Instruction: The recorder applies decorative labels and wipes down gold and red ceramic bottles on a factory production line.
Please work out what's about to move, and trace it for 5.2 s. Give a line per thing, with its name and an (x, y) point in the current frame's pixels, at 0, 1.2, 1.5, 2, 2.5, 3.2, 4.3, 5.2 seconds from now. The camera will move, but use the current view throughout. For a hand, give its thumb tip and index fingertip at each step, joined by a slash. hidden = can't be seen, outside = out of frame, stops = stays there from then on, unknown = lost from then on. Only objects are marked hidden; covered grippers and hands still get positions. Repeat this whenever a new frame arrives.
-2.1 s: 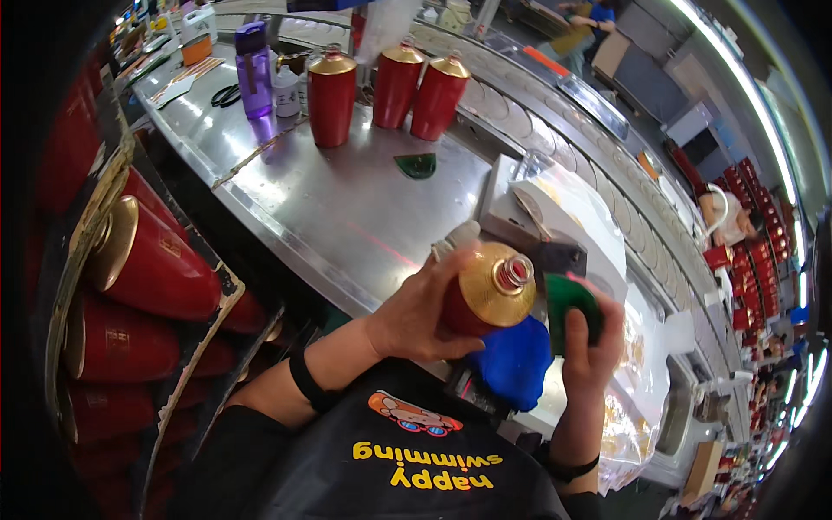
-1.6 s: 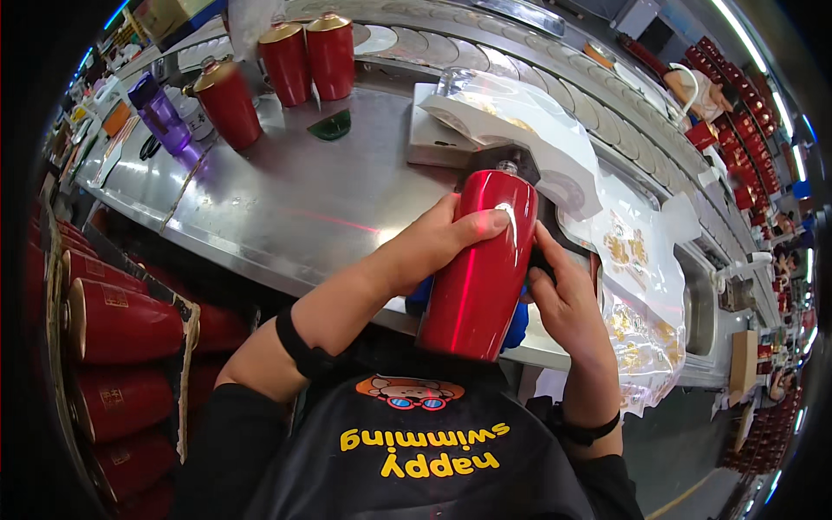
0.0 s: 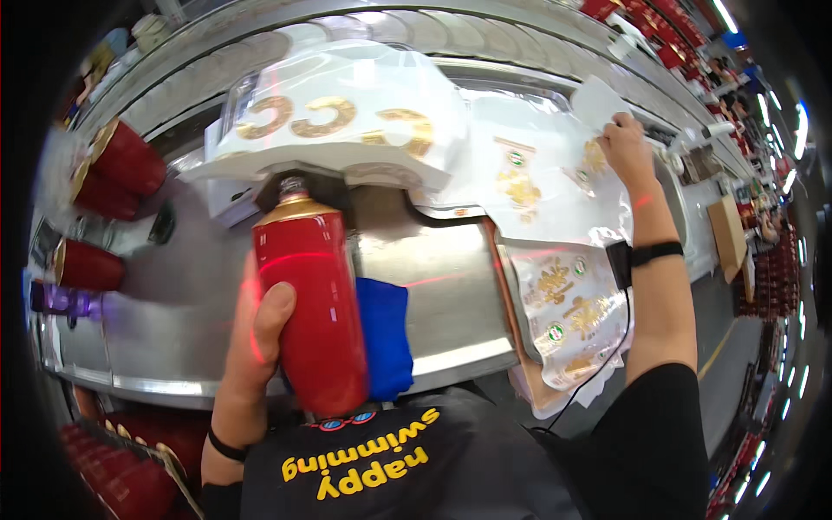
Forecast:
green plastic scraper: hidden (360, 209) (361, 250) (361, 247) (362, 256) (356, 261) hidden hidden
large gold character decal: (591, 162) (327, 293) (309, 312) (306, 310) (303, 309) (304, 312) (306, 309) (309, 316)
left hand: (283, 289)/(295, 236) (347, 367)/(268, 273) (346, 367)/(308, 277) (321, 358)/(280, 253) (318, 366)/(300, 268) (325, 368)/(296, 269) (321, 386)/(284, 262) (322, 374)/(286, 269)
right hand: (602, 140)/(610, 138) (325, 217)/(336, 204) (330, 302)/(304, 246) (337, 302)/(306, 242) (332, 321)/(307, 252) (331, 325)/(299, 255) (346, 358)/(313, 249) (347, 365)/(315, 260)

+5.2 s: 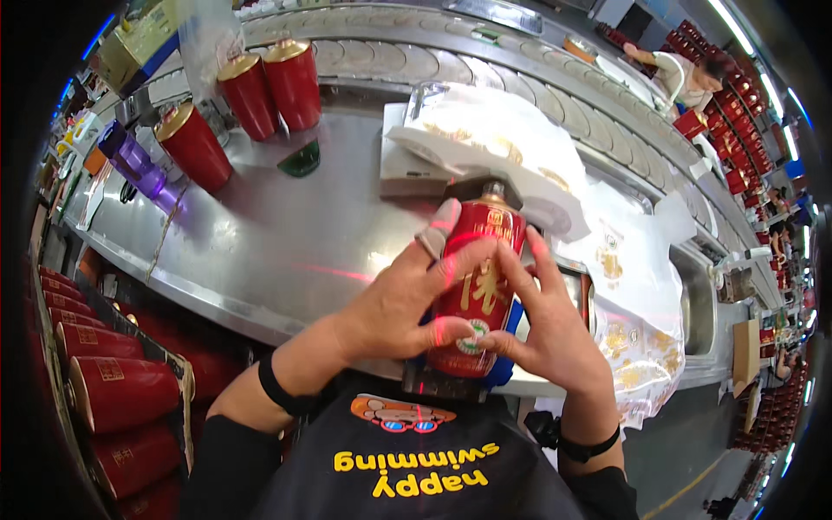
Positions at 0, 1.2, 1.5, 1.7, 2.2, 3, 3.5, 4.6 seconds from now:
green plastic scraper: hidden hidden hidden hidden hidden (552, 236) (504, 301) (489, 308)
left hand: (470, 337)/(488, 243) (460, 352)/(477, 253) (458, 358)/(481, 251) (455, 357)/(480, 250) (451, 363)/(473, 243) (467, 346)/(491, 243) (431, 349)/(417, 270) (332, 216)/(328, 186)
right hand: (480, 341)/(499, 248) (481, 347)/(498, 252) (477, 362)/(504, 243) (480, 357)/(501, 245) (490, 350)/(508, 252) (552, 224)/(557, 212) (496, 312)/(498, 291) (499, 308)/(496, 284)

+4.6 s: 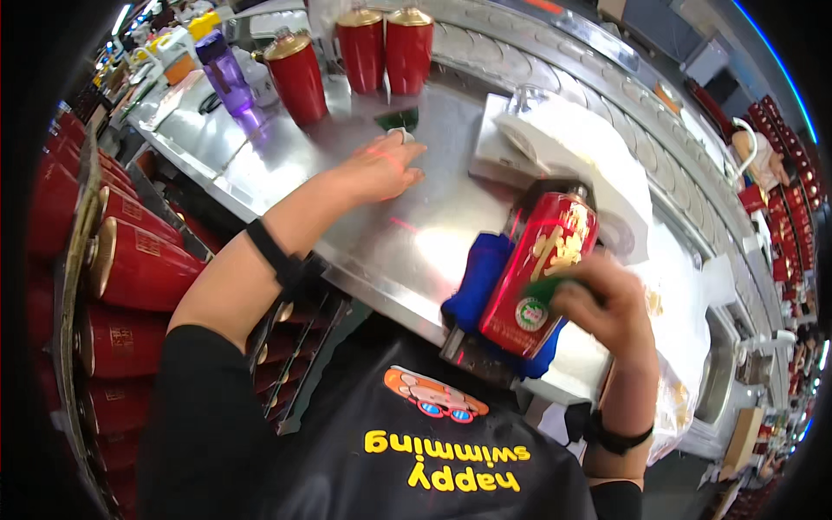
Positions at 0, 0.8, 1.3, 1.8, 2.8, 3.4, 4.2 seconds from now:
green plastic scraper: (553, 294) (495, 371) (603, 228) (594, 251) (582, 324) (544, 250) hidden
dark green plastic scraper: (398, 121) (401, 98) (442, 139) (517, 227) (486, 291) (483, 219) (418, 242)
left hand: (418, 177)/(420, 149) (399, 118)/(403, 112) (377, 104)/(379, 92) (519, 217)/(519, 203) (494, 284)/(502, 263) (487, 208)/(493, 197) (518, 244)/(532, 215)
right hand: (561, 296)/(565, 272) (515, 390)/(511, 370) (596, 235)/(605, 232) (596, 254)/(613, 236) (573, 325)/(592, 297) (547, 291)/(545, 274) (654, 359)/(670, 350)

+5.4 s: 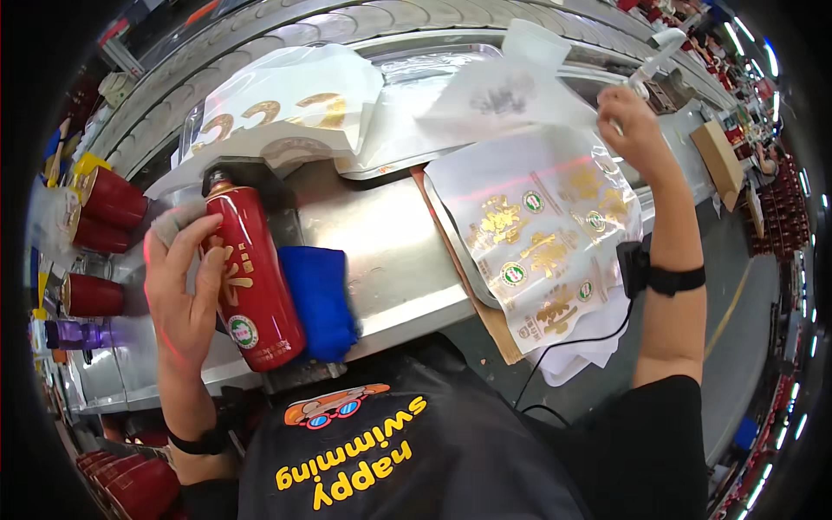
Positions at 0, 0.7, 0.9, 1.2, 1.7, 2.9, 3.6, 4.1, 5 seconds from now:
white sheet with gold ring decals: (273, 114) (279, 118) (276, 118) (256, 126) (245, 133) stops
blank white backing sheet: (507, 97) (514, 104) (510, 115) (510, 115) (510, 115) (653, 72) hidden hidden hidden
white sheet with gold character decals: (520, 169) (520, 169) (520, 169) (520, 169) (520, 169) (520, 169) (520, 169) (481, 138) (358, 133)
left hand: (210, 254)/(212, 224) (185, 190)/(188, 161) (173, 186)/(173, 163) (154, 217)/(151, 206) (146, 231)/(138, 192) (290, 226)/(313, 168) (271, 272)/(293, 217) (216, 323)/(210, 273) (207, 318)/(204, 278)
right hand: (604, 120)/(606, 118) (421, 143)/(405, 125) (399, 159)/(389, 142) (374, 160)/(385, 145) (379, 97)/(370, 93) (740, 118)/(724, 90) (687, 221)/(687, 205) (424, 88)/(415, 89) (362, 106)/(362, 91)

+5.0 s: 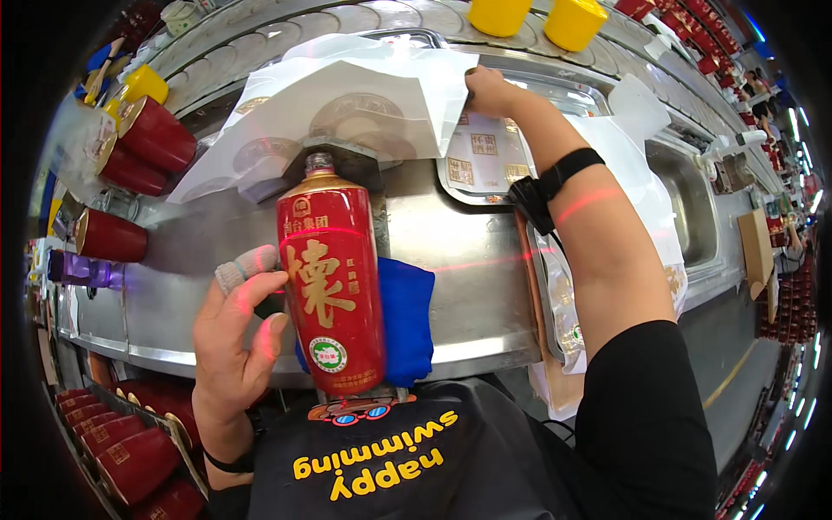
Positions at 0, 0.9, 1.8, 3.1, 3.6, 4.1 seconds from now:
small square gold decal: hidden hidden (525, 68) (322, 255) (330, 258) (322, 257)
left hand: (270, 322)/(276, 280) (280, 321)/(278, 280) (361, 403)/(295, 288) (321, 276)/(288, 205) (306, 268)/(288, 202) (301, 252)/(290, 199)
right hand: (457, 112)/(458, 94) (461, 124)/(450, 101) (515, 67)/(524, 61) (325, 238)/(329, 224) (357, 291)/(336, 239) (338, 297)/(329, 239)

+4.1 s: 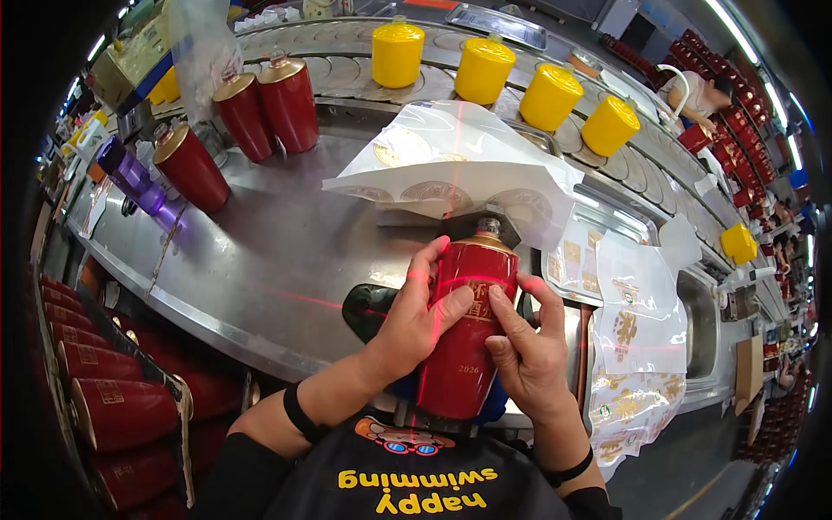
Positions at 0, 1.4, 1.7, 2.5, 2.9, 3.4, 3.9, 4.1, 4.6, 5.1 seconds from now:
green plastic scraper: (526, 308) (526, 312) (526, 311) (500, 280) (530, 245) (495, 377) (516, 320) (521, 320) (523, 320) (546, 310)
left hand: (469, 292)/(447, 242) (476, 318)/(441, 238) (475, 315)/(441, 240) (470, 315)/(440, 242) (442, 335)/(426, 254) (444, 355)/(415, 251) (450, 417)/(452, 321) (442, 419)/(463, 345) (479, 354)/(507, 274) (468, 411)/(487, 341)
right hand: (487, 337)/(494, 291) (481, 341)/(489, 295) (482, 340)/(489, 295) (498, 294)/(492, 271) (517, 258)/(525, 237) (500, 362)/(498, 347) (514, 304)/(514, 300) (530, 300)/(519, 298) (527, 305)/(522, 301) (545, 308)/(550, 295)

